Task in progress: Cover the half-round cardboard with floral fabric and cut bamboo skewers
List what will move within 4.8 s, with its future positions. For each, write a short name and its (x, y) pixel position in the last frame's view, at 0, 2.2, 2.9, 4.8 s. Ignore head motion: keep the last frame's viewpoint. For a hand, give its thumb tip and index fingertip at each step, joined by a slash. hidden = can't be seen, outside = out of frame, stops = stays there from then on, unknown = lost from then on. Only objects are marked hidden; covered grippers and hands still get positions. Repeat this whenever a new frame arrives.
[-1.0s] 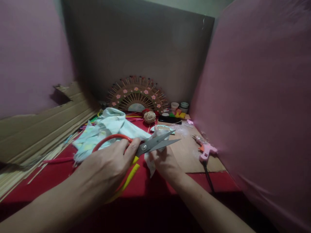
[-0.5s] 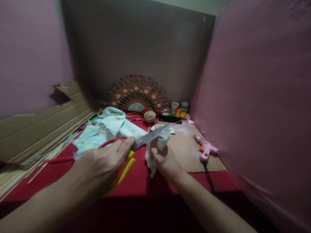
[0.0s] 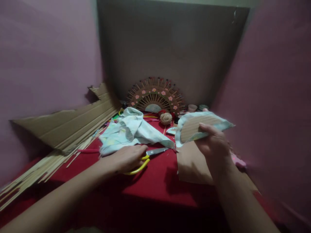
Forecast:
half-round cardboard with floral fabric: (200, 127) (170, 138) (168, 139) (168, 156)
left hand: (142, 161)/(144, 158) (149, 92)/(149, 76) (148, 93)/(151, 78) unknown
right hand: (199, 125)/(203, 110) (171, 137)/(166, 133) (170, 137)/(165, 131) (171, 143)/(172, 135)

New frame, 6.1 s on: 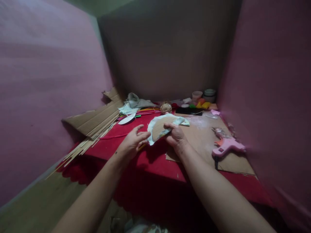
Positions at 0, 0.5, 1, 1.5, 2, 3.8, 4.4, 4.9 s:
half-round cardboard with floral fabric: (162, 127) (163, 125) (163, 125) (156, 132) (156, 133) (140, 117) (145, 124) (169, 122)
left hand: (151, 132)/(145, 125) (164, 132)/(154, 121) (159, 124)/(158, 120) (156, 122)/(157, 126) (154, 125)/(155, 126) (135, 119)/(137, 115) (136, 118)/(139, 115) (151, 123)/(154, 122)
right hand: (164, 124)/(166, 118) (164, 123)/(167, 112) (164, 121)/(167, 111) (157, 128)/(157, 115) (156, 129)/(156, 115) (157, 102)/(149, 105) unknown

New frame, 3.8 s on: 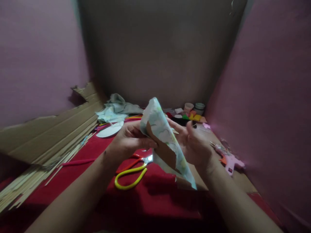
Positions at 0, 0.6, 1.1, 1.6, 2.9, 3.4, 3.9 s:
half-round cardboard with floral fabric: (165, 142) (198, 163) (197, 147) (185, 152) (208, 203) (222, 194) (236, 184)
pink hot glue gun: (230, 160) (230, 160) (230, 160) (230, 160) (230, 160) (231, 155) (158, 117)
left hand: (158, 145)/(158, 137) (180, 153)/(178, 145) (177, 149)/(173, 143) (174, 147)/(178, 143) (195, 155)/(196, 152) (238, 177)/(234, 148) (173, 132)/(169, 129)

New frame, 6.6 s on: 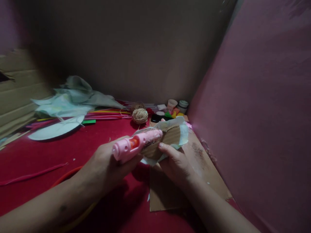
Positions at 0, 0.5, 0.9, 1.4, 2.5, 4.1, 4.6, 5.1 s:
half-round cardboard with floral fabric: (166, 140) (166, 138) (167, 137) (170, 135) (171, 134) (175, 130) stops
pink hot glue gun: (136, 144) (133, 142) (132, 141) (130, 142) (130, 140) (131, 141) (134, 146) (136, 149)
left hand: (145, 155)/(154, 132) (142, 154)/(150, 133) (144, 156)/(151, 131) (141, 151)/(148, 130) (137, 151)/(147, 132) (138, 153)/(147, 135) (141, 156)/(148, 138) (142, 159)/(148, 141)
right hand: (160, 144)/(159, 127) (163, 140)/(161, 127) (165, 137)/(166, 122) (169, 136)/(167, 124) (170, 135)/(169, 122) (175, 131)/(174, 120) stops

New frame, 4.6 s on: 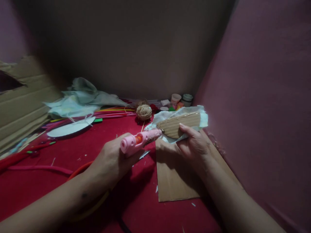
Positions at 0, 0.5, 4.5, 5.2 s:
half-round cardboard with floral fabric: (179, 124) (178, 125) (169, 130) (168, 133)
pink hot glue gun: (139, 140) (141, 142) (215, 155) (215, 155)
left hand: (147, 149)/(153, 132) (149, 152)/(153, 135) (179, 88)/(179, 89) (155, 126)/(154, 129)
right hand: (180, 124)/(179, 114) (179, 125)/(178, 114) (173, 127)/(173, 120) (169, 133)/(169, 117)

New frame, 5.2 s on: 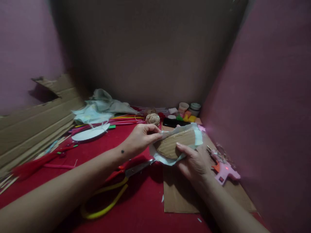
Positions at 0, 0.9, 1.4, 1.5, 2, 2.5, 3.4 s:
half-round cardboard with floral fabric: (176, 144) (176, 145) (183, 144) (182, 144) (171, 151) (169, 154) (184, 144)
left hand: (164, 136)/(163, 138) (165, 131)/(167, 131) (178, 138)/(177, 141) (177, 140)/(176, 143) (175, 129)/(175, 131) (180, 134)/(179, 141) (181, 172)/(186, 136)
right hand: (176, 143)/(177, 127) (176, 144)/(176, 126) (174, 150)/(173, 131) (175, 150)/(174, 131) (170, 154)/(168, 136) (169, 157)/(167, 139) (176, 150)/(174, 126)

